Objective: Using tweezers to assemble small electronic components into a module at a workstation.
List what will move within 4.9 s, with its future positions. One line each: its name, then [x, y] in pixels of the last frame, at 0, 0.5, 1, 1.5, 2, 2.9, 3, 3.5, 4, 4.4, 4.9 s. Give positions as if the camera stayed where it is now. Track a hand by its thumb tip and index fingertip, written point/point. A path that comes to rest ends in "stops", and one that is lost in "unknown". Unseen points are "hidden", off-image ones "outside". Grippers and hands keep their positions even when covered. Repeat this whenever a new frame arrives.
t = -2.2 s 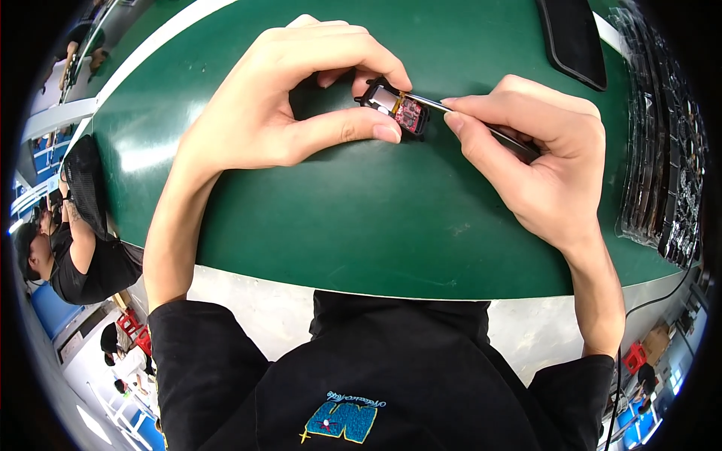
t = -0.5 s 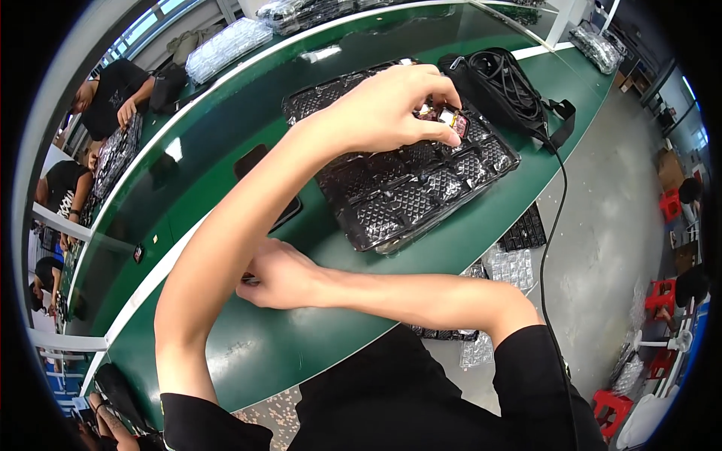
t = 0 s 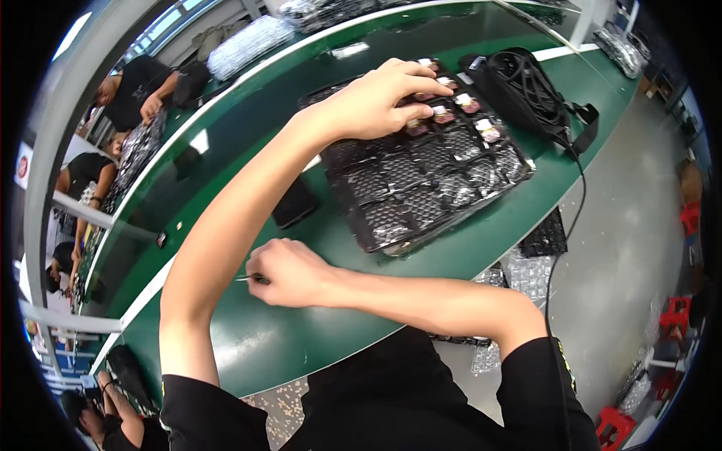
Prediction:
metal tweezers: [253, 277] [271, 271] [278, 255] [273, 256] [269, 283] stops
black watch module with red circuit board: hidden hidden [224, 253] [247, 291] [255, 298] stops
left hand: [426, 115]/[444, 95] [192, 221]/[182, 205] [224, 262]/[221, 239] [251, 313]/[240, 277] [255, 314]/[247, 282] stops
right hand: [259, 278]/[264, 277] [268, 276]/[265, 270] [273, 259]/[272, 254] [273, 259]/[270, 254] [272, 283]/[269, 280] [272, 286]/[266, 284] [273, 285]/[265, 283] [274, 285]/[257, 281] [270, 289]/[263, 285] stops

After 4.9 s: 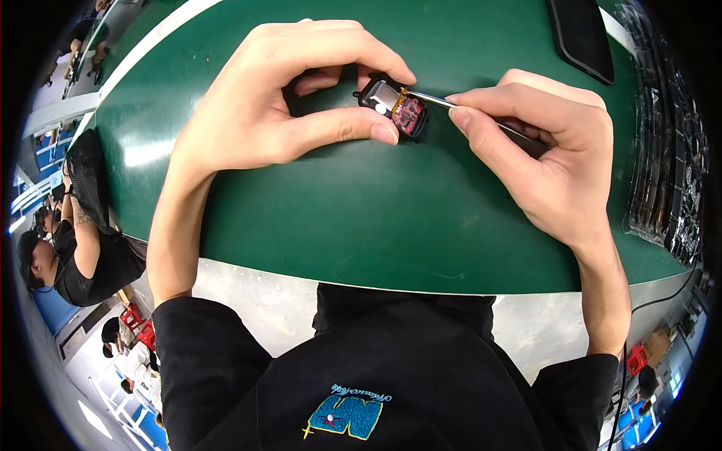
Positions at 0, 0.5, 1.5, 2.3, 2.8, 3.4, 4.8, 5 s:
metal tweezers: [463, 109] [467, 117] hidden hidden hidden hidden [470, 97] [470, 95]
black watch module with red circuit board: [394, 108] [392, 108] [668, 178] [681, 241] [684, 236] [695, 242] stops
left hand: [376, 142]/[400, 78] [373, 143]/[400, 82] [648, 224]/[696, 160] [668, 260]/[695, 237] [676, 245]/[685, 228] [682, 261]/[699, 229] outside [145, 29]/[136, 33]
right hand: [466, 118]/[457, 105] [471, 121]/[461, 106] [467, 83]/[460, 65] [427, 71]/[414, 51] [446, 82]/[441, 82] [438, 95]/[442, 98] [460, 101]/[454, 85] [471, 95]/[467, 79]

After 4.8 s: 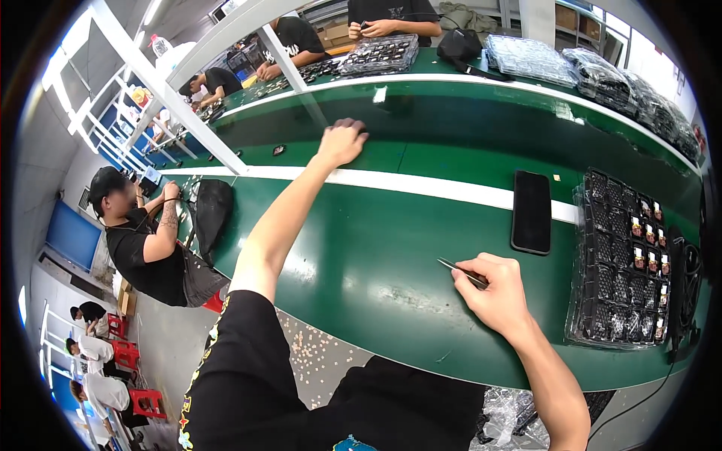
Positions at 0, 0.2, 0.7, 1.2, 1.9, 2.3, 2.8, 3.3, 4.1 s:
metal tweezers: [463, 272] [464, 271] [469, 275] [482, 250] [473, 262] [470, 264] [466, 272] stops
black watch module with red circuit board: [279, 150] [270, 145] [321, 179] [433, 257] [435, 262] [435, 261] [434, 270] stops
left hand: [362, 134]/[358, 127] [293, 147]/[285, 144] [301, 144]/[292, 135] [422, 277]/[450, 243] [421, 281]/[435, 239] [417, 277]/[435, 245] [419, 287]/[440, 257] [414, 286]/[439, 257] [419, 282]/[438, 254]
right hand: [457, 273]/[456, 266] [464, 271]/[464, 263] [463, 275]/[464, 266] [481, 252]/[479, 246] [471, 265]/[471, 258] [469, 268]/[468, 260] [470, 275]/[465, 270] [463, 277]/[460, 271] [464, 276]/[460, 263]

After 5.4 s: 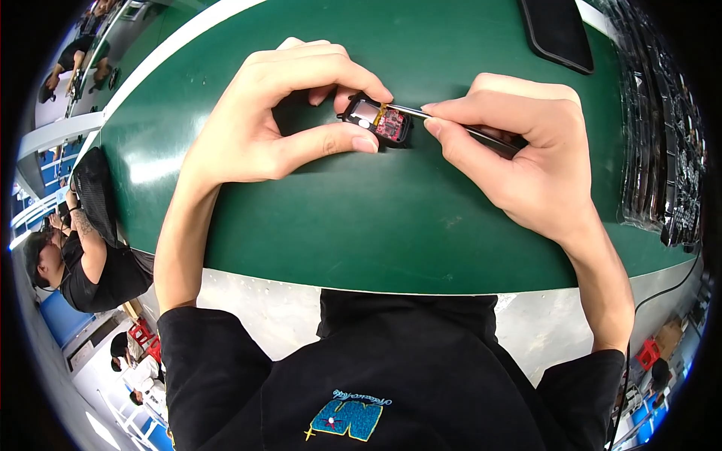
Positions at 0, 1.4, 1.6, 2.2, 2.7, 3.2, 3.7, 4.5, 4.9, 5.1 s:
metal tweezers: [442, 121] hidden [457, 78] [443, 77] [469, 74] [477, 64] [474, 62] [449, 112] [448, 106] [451, 103]
black watch module with red circuit board: [377, 120] [636, 106] hidden hidden hidden hidden hidden hidden hidden hidden
black watch module with red circuit board: hidden [83, 61] [83, 61] [83, 61] [160, 21] [220, 6] [362, 62] [386, 115] [386, 112] [386, 108]
left hand: [363, 150]/[379, 102] [604, 155]/[628, 56] unknown
right hand: [444, 127]/[433, 114] [450, 86]/[446, 85] [428, 83]/[436, 89] [444, 84]/[432, 75] [463, 76]/[459, 64] [480, 71]/[476, 62] [478, 71]/[469, 62] [454, 119]/[446, 107] [452, 112]/[446, 102] [458, 114]/[450, 99]

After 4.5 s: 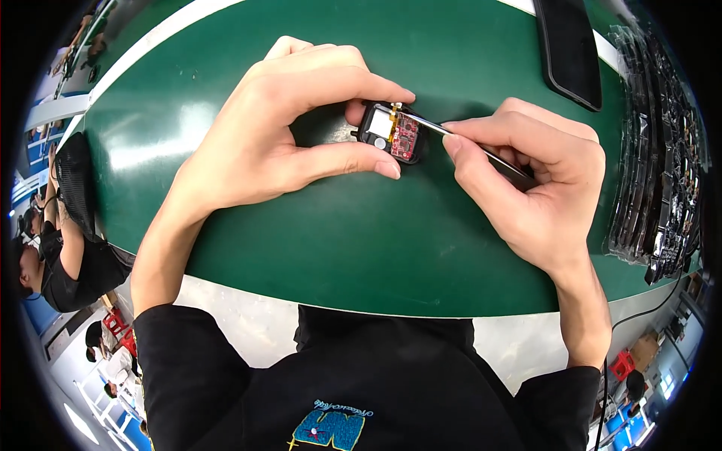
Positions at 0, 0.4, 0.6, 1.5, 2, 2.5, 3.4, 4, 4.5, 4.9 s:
metal tweezers: [457, 138] [457, 132] [460, 129] [456, 128] [461, 131] [456, 131] [456, 139] [456, 142] [452, 147] [484, 117]
black watch module with red circuit board: [390, 133] [390, 129] [390, 125] [393, 119] [393, 118] [386, 124] [386, 132] stops
left hand: [373, 180]/[397, 102] [369, 177]/[397, 99] [362, 164]/[388, 88] [365, 158]/[381, 92] [367, 157]/[384, 92] [360, 166]/[382, 92] [364, 176]/[387, 100] [367, 175]/[389, 111] [367, 178]/[389, 110] [358, 170]/[391, 101]
right hand: [461, 145]/[455, 132] [459, 139]/[455, 128] [465, 141]/[460, 125] [461, 135]/[453, 119] [462, 138]/[454, 115] [460, 138]/[449, 118] [457, 145]/[451, 131] [455, 147]/[448, 134] [456, 149]/[449, 137] [474, 121]/[467, 113]

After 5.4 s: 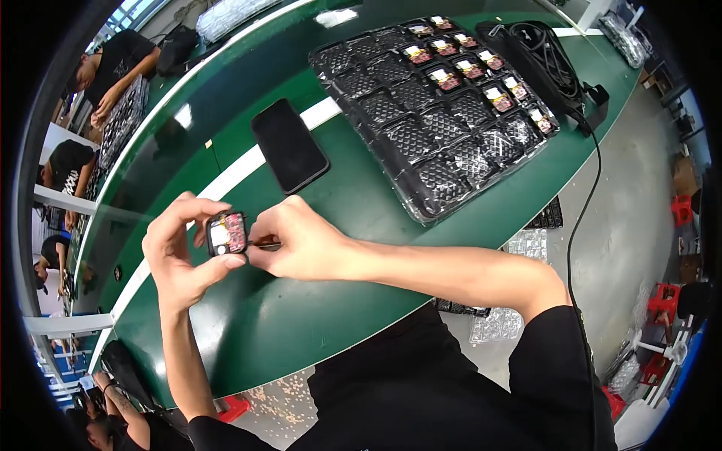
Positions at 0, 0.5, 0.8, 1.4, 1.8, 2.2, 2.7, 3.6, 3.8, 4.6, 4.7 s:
metal tweezers: [262, 244] [257, 250] [255, 254] [270, 245] [278, 233] [268, 232] [268, 233] [274, 263] [270, 263] stops
black watch module with red circuit board: [227, 233] [523, 123] [520, 128] [520, 128] [520, 128] hidden hidden hidden hidden hidden hidden
black watch module with red circuit board: [117, 273] [117, 273] [117, 273] [127, 257] [133, 248] [224, 272] [227, 266] [249, 281] [249, 281] [248, 275] [248, 275]
left hand: [248, 255]/[226, 204] [513, 142]/[522, 112] [472, 126]/[491, 97] [140, 243]/[121, 241] [145, 247]/[128, 238] [248, 302]/[221, 243] [236, 292]/[214, 248] [257, 304]/[243, 267] [258, 306]/[242, 267] [253, 299]/[238, 263] [253, 299]/[238, 263]
right hand: [259, 250]/[264, 248] [252, 251]/[243, 239] [252, 259]/[254, 253] [264, 253]/[263, 247] [272, 241]/[269, 235] [269, 236]/[265, 232] [269, 237]/[266, 233] [278, 264]/[272, 262] [276, 264]/[269, 263] [276, 261]/[256, 257] [275, 260]/[255, 257]

